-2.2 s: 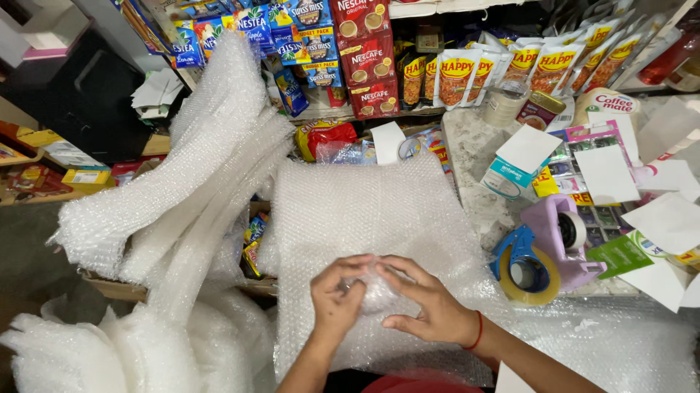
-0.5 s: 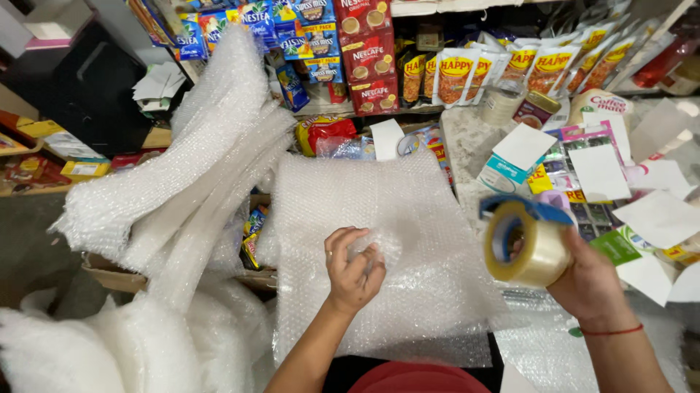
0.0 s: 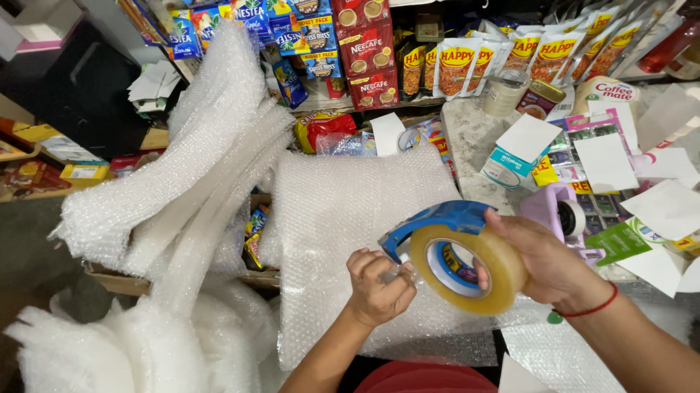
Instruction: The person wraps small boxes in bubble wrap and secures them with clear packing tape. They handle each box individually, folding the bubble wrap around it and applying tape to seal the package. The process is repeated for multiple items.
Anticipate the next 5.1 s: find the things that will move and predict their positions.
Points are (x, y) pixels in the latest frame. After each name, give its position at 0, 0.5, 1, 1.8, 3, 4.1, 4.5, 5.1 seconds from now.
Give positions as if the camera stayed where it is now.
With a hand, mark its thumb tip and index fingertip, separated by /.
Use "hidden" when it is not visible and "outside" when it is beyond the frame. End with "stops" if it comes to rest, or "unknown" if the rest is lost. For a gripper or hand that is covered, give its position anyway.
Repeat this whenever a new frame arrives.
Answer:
small bubble-wrapped blue and white package: (394, 279) (398, 274) (373, 234) (392, 254) (357, 264) (406, 275) (415, 267) (395, 268)
blue dispenser with clear packing tape: (459, 260) (467, 268) (473, 304) (459, 256) (530, 225) (526, 267) stops
white paper label: (523, 379) (523, 379) (523, 379) (523, 379) (523, 379) (523, 379) (471, 335) (420, 291)
left hand: (413, 273)/(405, 283) (417, 273)/(411, 278) (371, 227)/(331, 188) (403, 263)/(371, 206) (335, 253)/(353, 234) (387, 267)/(375, 253) (390, 271)/(381, 250) (403, 269)/(384, 259)
right hand: (494, 212)/(475, 250) (510, 230)/(485, 264) (529, 275)/(488, 287) (518, 227)/(482, 246) (514, 241)/(535, 231) (446, 312)/(433, 282) (532, 344)/(518, 330) (405, 254)/(408, 250)

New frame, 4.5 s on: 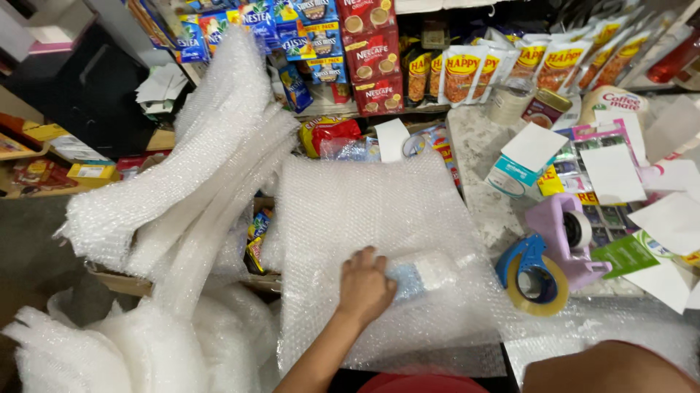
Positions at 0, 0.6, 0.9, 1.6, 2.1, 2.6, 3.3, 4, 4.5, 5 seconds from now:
small bubble-wrapped blue and white package: (416, 275) (395, 275) (390, 276) (392, 277) (392, 276) (396, 276) (405, 280) (409, 285) (414, 281) (417, 282)
white paper label: (475, 342) (421, 301) (413, 305) (416, 310) (416, 311) (425, 314) (424, 312) (413, 278) (425, 267) (433, 272)
left hand: (390, 279)/(381, 257) (404, 277)/(384, 266) (403, 281)/(384, 268) (401, 286)/(384, 261) (400, 290)/(378, 252) (406, 293)/(383, 250) (399, 298)/(393, 267) (393, 293)/(396, 266) (401, 291)/(396, 280) (401, 292)/(393, 286)
right hand: (533, 358)/(519, 343) (406, 262)/(408, 258) (390, 265)/(395, 262) (392, 270)/(397, 265) (385, 266)/(397, 225) (392, 272)/(400, 272) (442, 316)/(408, 274) (422, 299)/(413, 265) (591, 263)/(603, 262) (585, 261)/(585, 263)

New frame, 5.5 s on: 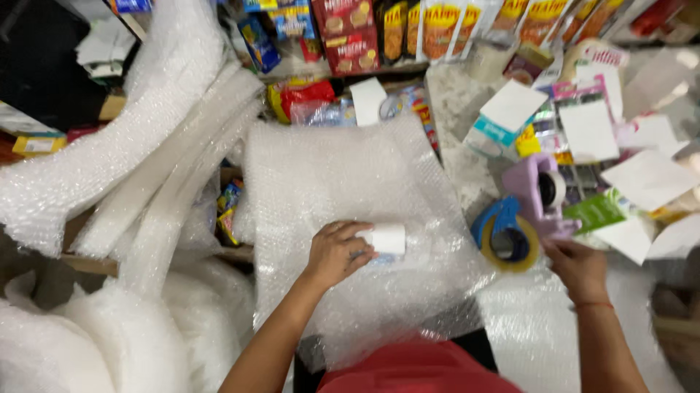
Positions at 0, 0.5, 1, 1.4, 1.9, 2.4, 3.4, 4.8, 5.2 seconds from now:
clear bubble wrap sheet: (383, 278) (383, 278) (383, 278) (383, 278) (383, 278) (383, 278) (383, 278) (378, 258) (370, 268)
left hand: (375, 255)/(365, 251) (379, 252)/(367, 248) (363, 252)/(363, 242) (376, 246)/(361, 227) (375, 239)/(358, 228) (380, 268)/(370, 232) (355, 250)/(327, 225) (292, 244)/(251, 234) (308, 261)/(256, 245)
right hand: (544, 242)/(548, 242) (379, 240)/(399, 246) (378, 238)/(403, 221) (377, 267)/(396, 229) (387, 284)/(379, 257) (392, 249)/(405, 205) outside (450, 234)/(470, 213) (431, 253)/(457, 223)

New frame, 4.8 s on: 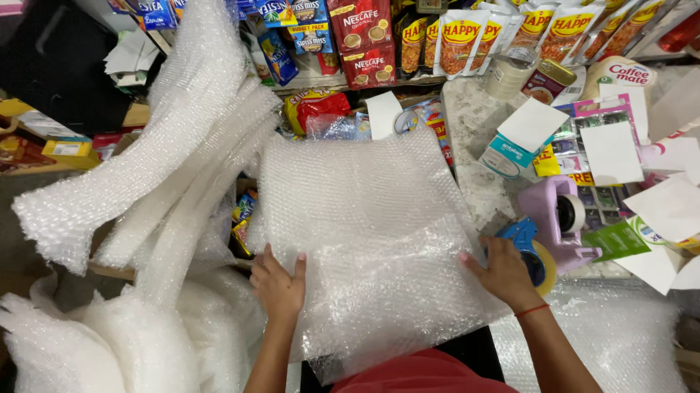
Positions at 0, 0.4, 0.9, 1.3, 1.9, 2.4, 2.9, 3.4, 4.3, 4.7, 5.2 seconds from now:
clear bubble wrap sheet: (388, 278) (380, 287) (383, 290) (377, 278) (377, 227) (390, 247) (395, 297) (394, 287) (395, 282) stops
bunch of three teal soap boxes: (510, 154) (510, 154) (510, 154) (510, 154) (510, 154) (510, 154) (510, 154) (510, 154) (510, 154) (494, 158) (494, 142)
white paper label: (533, 123) (533, 123) (533, 123) (533, 123) (533, 123) (533, 123) (533, 123) (533, 123) (533, 123) (511, 126) (517, 105)
left hand: (303, 256)/(263, 242) (317, 274)/(267, 253) (295, 269)/(259, 244) (341, 244)/(310, 232) (315, 208)/(310, 207) (335, 234)/(312, 205) (346, 292)/(342, 265) (357, 257)/(347, 231) (370, 276)/(352, 241) (369, 279)/(352, 242) (372, 268)/(357, 236)
right hand: (463, 259)/(485, 239) (441, 276)/(471, 248) (463, 279)/(482, 250) (412, 242)/(435, 221) (435, 215)/(446, 225) (442, 222)/(457, 225) (428, 347)/(409, 301) (442, 335)/(421, 316) (509, 193)/(548, 154) (494, 182)/(514, 129) (495, 160)/(519, 114)

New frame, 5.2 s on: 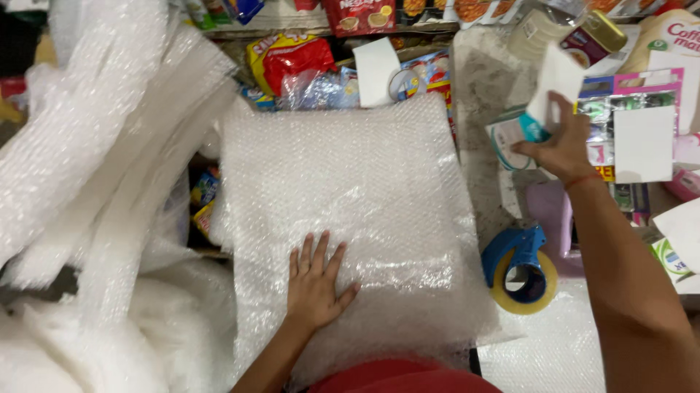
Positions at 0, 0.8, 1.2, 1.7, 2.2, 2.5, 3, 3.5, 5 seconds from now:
clear bubble wrap sheet: (383, 286) (383, 286) (383, 286) (383, 286) (383, 286) (383, 286) (383, 286) (383, 286) (389, 299)
bunch of three teal soap boxes: (518, 140) (374, 383) (367, 376) (374, 364) (381, 360) (381, 370) (390, 373) (383, 358) (385, 352)
white paper label: (556, 85) (414, 279) (438, 299) (443, 306) (497, 384) outside stops
left hand: (357, 286)/(339, 244) (374, 373)/(358, 282) (376, 374)/(347, 279) (374, 372)/(349, 278) (373, 370)/(349, 279) (377, 387)/(347, 294) (377, 362)/(364, 286) (379, 355)/(378, 299) (373, 366)/(361, 373)
right hand: (512, 151)/(553, 92) (407, 350)/(442, 286) (372, 344)/(369, 300) (375, 355)/(388, 346) unknown

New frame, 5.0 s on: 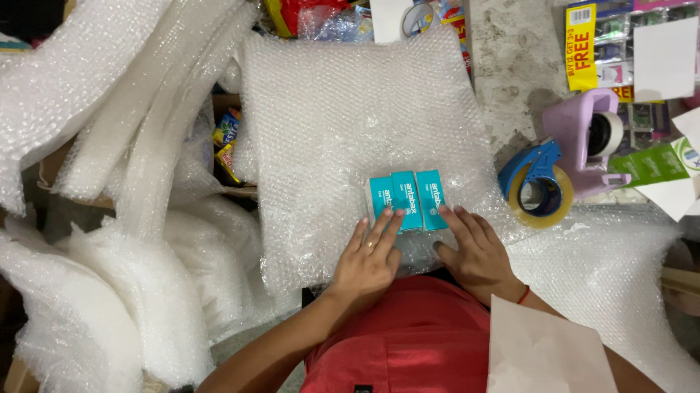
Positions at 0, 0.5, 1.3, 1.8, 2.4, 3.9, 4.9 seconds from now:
clear bubble wrap sheet: (405, 205) (404, 176) (395, 145) (399, 145) (387, 105) (374, 215) (365, 215)
bunch of three teal soap boxes: (408, 201) (404, 166) (393, 158) (388, 155) (384, 122) (372, 216) (358, 218)
left hand: (392, 251)/(380, 257) (387, 158)/(378, 148) (374, 127)/(365, 126) (365, 120)/(354, 126) (408, 183)/(404, 170) (357, 207)/(354, 191) (320, 232)/(320, 204)
right hand: (442, 252)/(443, 247) (426, 148)/(432, 142) (404, 120)/(401, 104) (399, 184)/(369, 117) (399, 137)/(359, 92) (375, 166)/(347, 141) (380, 240)/(360, 183)

